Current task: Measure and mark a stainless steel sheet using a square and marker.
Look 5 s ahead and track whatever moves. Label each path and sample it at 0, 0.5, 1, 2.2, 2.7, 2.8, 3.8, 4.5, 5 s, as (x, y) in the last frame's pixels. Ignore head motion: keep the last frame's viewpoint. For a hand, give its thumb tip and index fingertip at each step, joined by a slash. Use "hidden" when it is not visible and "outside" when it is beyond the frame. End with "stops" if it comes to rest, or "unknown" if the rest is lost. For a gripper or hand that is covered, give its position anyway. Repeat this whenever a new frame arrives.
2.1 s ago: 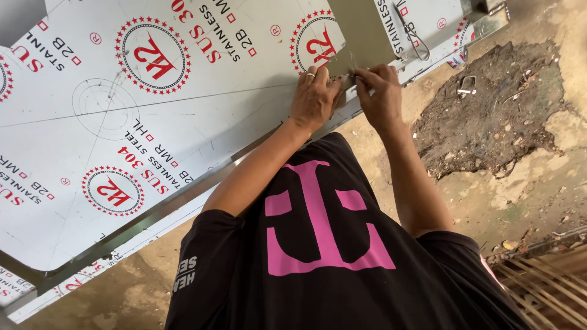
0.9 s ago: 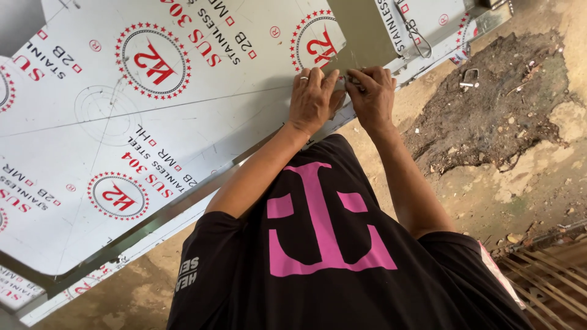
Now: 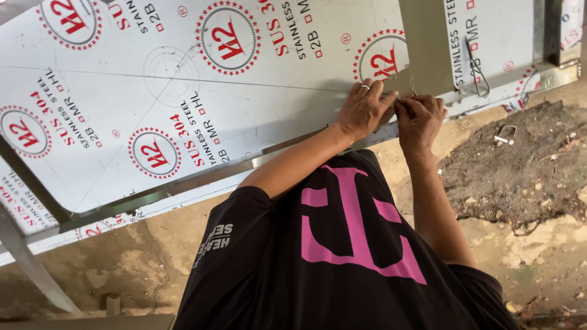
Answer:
strip of printed protective film: (393, 99) (393, 99) hidden (371, 113) (363, 107) (363, 107) (388, 104) stops
left hand: (389, 107)/(395, 90) (391, 109)/(391, 84) (386, 107)/(393, 90) (366, 121)/(367, 120) (356, 142)/(357, 140) (355, 141)/(356, 138) (388, 114)/(388, 107) (384, 111)/(384, 104) (383, 103)/(380, 100)
right hand: (395, 104)/(400, 99) (397, 104)/(402, 97) (395, 102)/(401, 97) (393, 107)/(398, 96) (376, 102)/(380, 95) (392, 96)/(390, 91) (403, 110)/(406, 103) (406, 110)/(408, 103) (408, 108)/(407, 104)

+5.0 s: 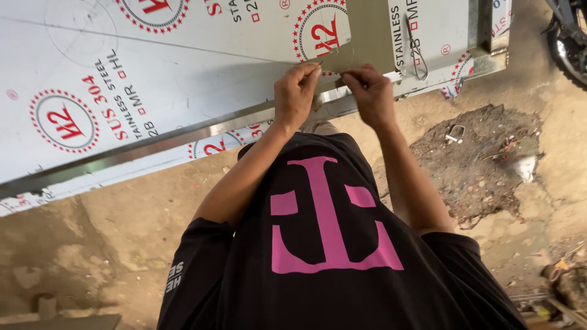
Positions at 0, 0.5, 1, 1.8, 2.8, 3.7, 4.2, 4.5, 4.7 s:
strip of printed protective film: (327, 74) (314, 72) (312, 71) (308, 72) (293, 81) (304, 80) (306, 85) stops
left hand: (319, 70)/(318, 67) (297, 21)/(305, 31) (298, 50)/(285, 68) (274, 74)/(274, 68) (287, 96)/(291, 91) (299, 80)/(300, 77) (311, 83)/(309, 84) (309, 82)/(310, 82) (303, 85)/(304, 81)
right hand: (345, 78)/(345, 73) (341, 69)/(352, 46) (333, 85)/(340, 71) (338, 70)/(342, 71) (325, 88)/(333, 81) (312, 80)/(315, 79) (329, 74)/(329, 77) (319, 84)/(318, 80) (320, 83)/(319, 81)

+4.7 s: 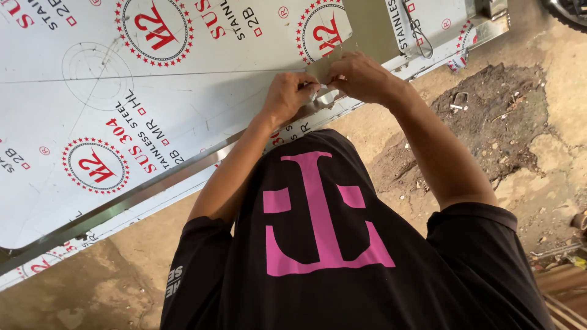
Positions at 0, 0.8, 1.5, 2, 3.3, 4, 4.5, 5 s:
strip of printed protective film: (319, 89) (297, 93) (299, 91) (297, 91) (289, 95) (270, 108) (229, 125) (173, 171)
left hand: (316, 88)/(316, 84) (298, 101)/(298, 97) (298, 96)/(297, 97) (289, 89)/(288, 89) (268, 84)/(264, 101) (268, 92)/(271, 123) (221, 138)/(225, 154) (155, 185)/(168, 192)
right hand: (331, 83)/(330, 81) (347, 63)/(348, 62) (348, 74)/(351, 66) (348, 72)/(353, 69) (305, 85)/(319, 78) (269, 120)/(270, 117) (256, 140)/(254, 126) (189, 168)/(178, 162)

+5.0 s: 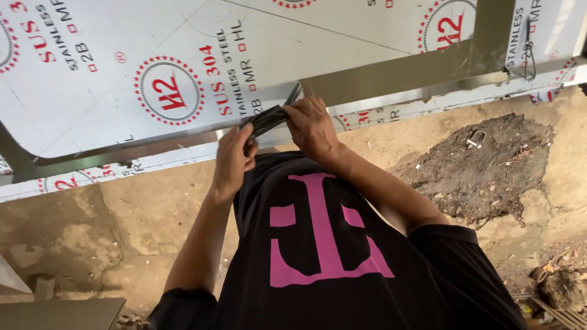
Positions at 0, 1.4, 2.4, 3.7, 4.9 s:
strip of printed protective film: (272, 116) (274, 98) (282, 96) (253, 110) (140, 131)
left hand: (250, 125)/(257, 137) (274, 106)/(269, 96) (277, 97)/(282, 91) (243, 117)/(253, 111) (101, 124)/(110, 125)
right hand: (288, 118)/(284, 108) (289, 91)/(294, 93) (301, 103)/(304, 107) (262, 97)/(265, 100) (182, 130)/(178, 107)

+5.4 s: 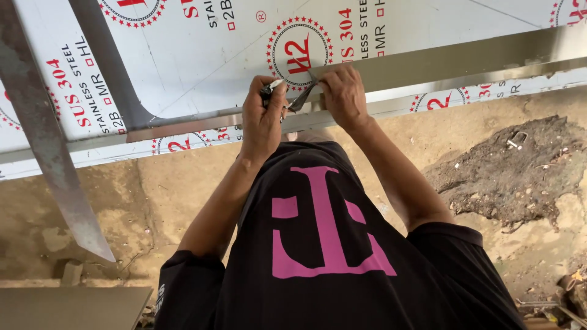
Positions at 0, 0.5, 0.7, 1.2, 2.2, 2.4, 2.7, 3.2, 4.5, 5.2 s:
strip of printed protective film: (290, 97) (252, 111) (250, 108) (245, 102) (208, 110) (201, 107) (215, 100) (236, 102) (148, 132) (126, 88)
left hand: (281, 85)/(281, 90) (228, 90)/(230, 97) (243, 90)/(247, 109) (241, 93)/(241, 101) (194, 107)/(201, 117) (192, 89)/(198, 107) (205, 90)/(200, 96) (234, 105)/(231, 105) (133, 139)/(131, 144) (123, 93)/(99, 78)
right hand: (321, 84)/(324, 82) (281, 100)/(288, 101) (249, 110)/(254, 109) (273, 96)/(276, 94) (225, 102)/(229, 106) (194, 113)/(199, 112) (264, 81)/(272, 83) (251, 96)/(254, 96) (175, 124)/(167, 116) (150, 83)/(151, 81)

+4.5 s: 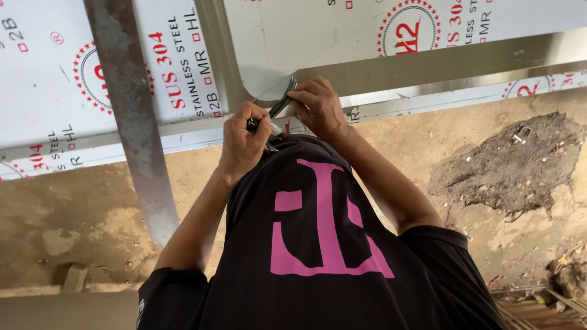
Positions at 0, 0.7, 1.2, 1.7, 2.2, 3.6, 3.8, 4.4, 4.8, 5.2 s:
strip of printed protective film: (273, 110) (258, 62) (274, 97) (270, 82) (275, 85) (216, 100) (217, 99) (229, 112) (228, 109) (221, 118)
left hand: (266, 116)/(263, 122) (258, 67)/(234, 49) (266, 73)/(258, 95) (272, 83)/(265, 85) (274, 85)/(269, 88) (208, 93)/(212, 88) (211, 90)/(215, 85) (193, 91)/(219, 94) (191, 89)/(218, 102) (184, 98)/(212, 114)
right hand: (293, 104)/(290, 94) (282, 58)/(281, 56) (296, 80)/(288, 72) (283, 78)/(281, 76) (286, 66)/(282, 61) (257, 101)/(260, 91) (256, 99)/(262, 90) (251, 98)/(253, 97) (245, 100)/(241, 94) (259, 99)/(259, 93)

